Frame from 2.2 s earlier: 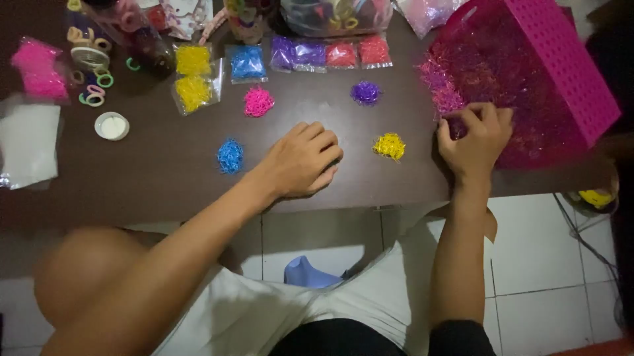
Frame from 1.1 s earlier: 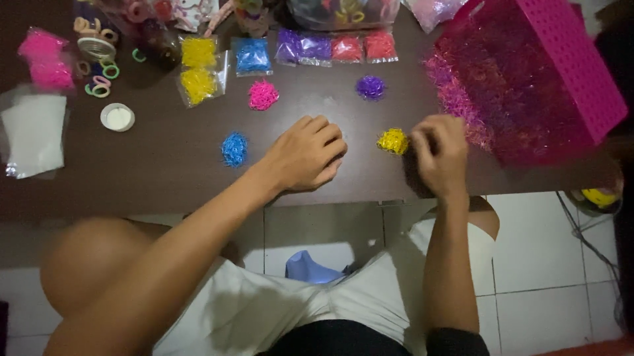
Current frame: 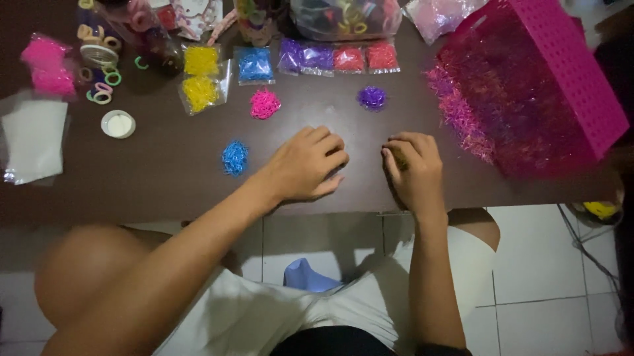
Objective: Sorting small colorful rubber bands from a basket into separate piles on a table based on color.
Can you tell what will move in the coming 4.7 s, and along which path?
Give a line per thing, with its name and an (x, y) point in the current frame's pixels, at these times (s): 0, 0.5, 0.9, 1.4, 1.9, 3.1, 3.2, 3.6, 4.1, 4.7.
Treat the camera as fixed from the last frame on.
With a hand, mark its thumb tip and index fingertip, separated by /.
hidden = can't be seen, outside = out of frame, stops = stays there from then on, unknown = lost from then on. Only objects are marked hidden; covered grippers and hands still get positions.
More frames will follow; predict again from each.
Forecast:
left hand: (341, 176)/(343, 159) (342, 166)/(337, 159) (341, 166)/(338, 159) (343, 167)/(337, 161) (343, 173)/(342, 150) (336, 181)/(327, 134) (336, 181)/(327, 135) (327, 167)/(322, 129) (326, 183)/(331, 142) (331, 182)/(332, 155)
right hand: (387, 149)/(388, 148) (401, 145)/(409, 135) (457, 162)/(466, 155) (451, 157)/(463, 152) (450, 156)/(455, 149) (427, 95)/(435, 94) (429, 94)/(435, 94) (429, 125)/(424, 126) (340, 156)/(337, 156) (459, 143)/(462, 142)

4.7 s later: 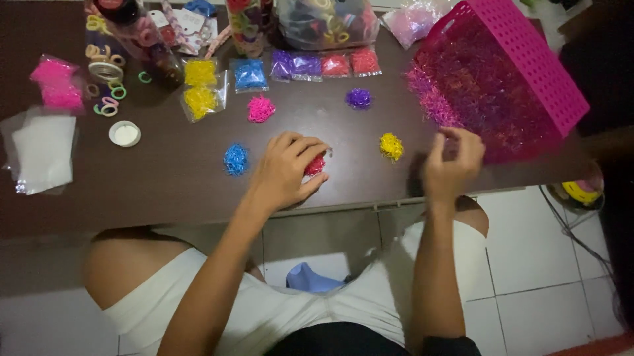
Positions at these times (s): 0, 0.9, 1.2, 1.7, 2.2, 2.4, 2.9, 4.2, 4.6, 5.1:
left hand: (326, 176)/(326, 150) (325, 172)/(325, 148) (323, 172)/(324, 148) (325, 172)/(323, 145) (323, 173)/(324, 148) (325, 171)/(325, 148) (323, 172)/(324, 148) (325, 172)/(323, 149) (338, 195)/(330, 180) (330, 188)/(324, 187)
right hand: (440, 133)/(442, 131) (465, 136)/(467, 129) (464, 125)/(468, 119) (489, 175)/(489, 170) (480, 164)/(486, 160) (479, 162)/(485, 160) (479, 158)/(482, 160) (432, 147)/(430, 148) (343, 187)/(340, 189) (335, 187)/(331, 186)

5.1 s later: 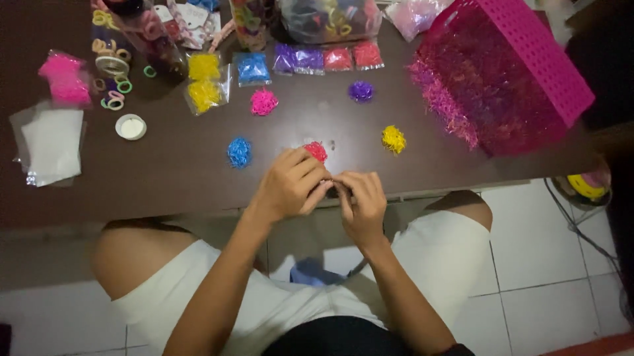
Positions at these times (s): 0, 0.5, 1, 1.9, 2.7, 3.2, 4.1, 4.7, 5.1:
tiny blue rubber band: (332, 180) (251, 160) hidden hidden hidden hidden hidden hidden hidden
left hand: (330, 181)/(325, 179) (261, 146)/(257, 151) (232, 141)/(226, 139) (265, 148)/(253, 135) (274, 142)/(260, 126) (274, 138)/(259, 122) stops
right hand: (336, 180)/(332, 178) (405, 150)/(401, 153) (472, 134)/(468, 128) (439, 136)/(446, 130) (355, 106)/(359, 107) (295, 91)/(294, 89) (457, 140)/(456, 131) (446, 143)/(451, 136) (449, 132)/(454, 130)

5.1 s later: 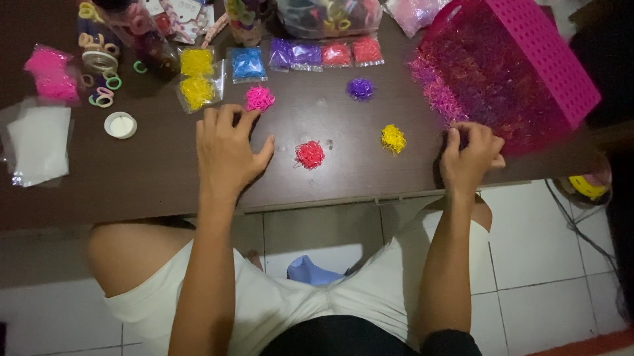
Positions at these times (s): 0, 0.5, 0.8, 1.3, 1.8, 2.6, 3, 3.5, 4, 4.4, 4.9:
right hand: (451, 133)/(456, 130) (451, 132)/(456, 127) (447, 133)/(456, 128) (452, 129)/(454, 124) (451, 129)/(452, 124) (378, 92)/(374, 83) (451, 126)/(450, 118) (435, 141)/(436, 135) (430, 108)/(439, 105) (437, 100)/(441, 102) (428, 104)/(432, 106)

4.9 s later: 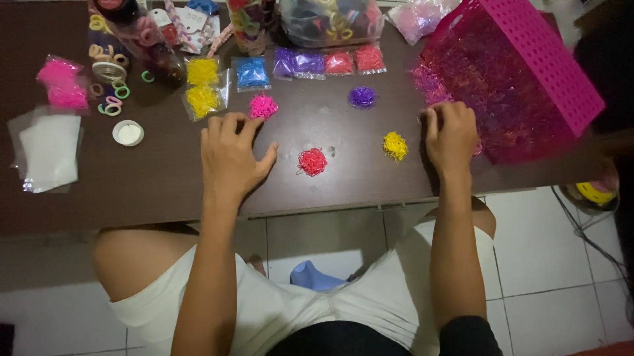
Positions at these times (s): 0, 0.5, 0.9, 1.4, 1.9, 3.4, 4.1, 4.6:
right hand: (428, 111)/(433, 113) (407, 136)/(406, 137) (382, 148)/(384, 134) (383, 145)/(387, 136) (408, 128)/(418, 119) (384, 149)/(423, 109) stops

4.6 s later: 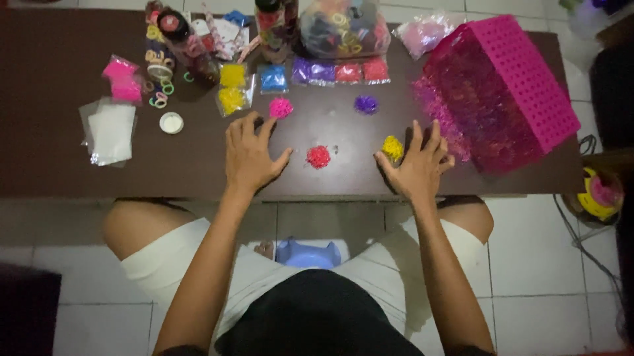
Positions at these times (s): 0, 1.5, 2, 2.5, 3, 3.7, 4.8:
heap of mixed pink and purple rubber bands: (439, 114) (421, 95) (431, 98) (435, 106) (432, 100) (427, 101) (433, 105)
left hand: (289, 149)/(273, 121) (325, 141)/(325, 122) (335, 154)/(335, 128) (334, 157)/(333, 136) (333, 152)/(333, 136) stops
right hand: (379, 156)/(417, 121) (425, 112)/(411, 95) (434, 111)/(425, 105) (455, 108)/(440, 102) (431, 96)/(427, 95) (414, 91)/(418, 88) (432, 91)/(419, 87)

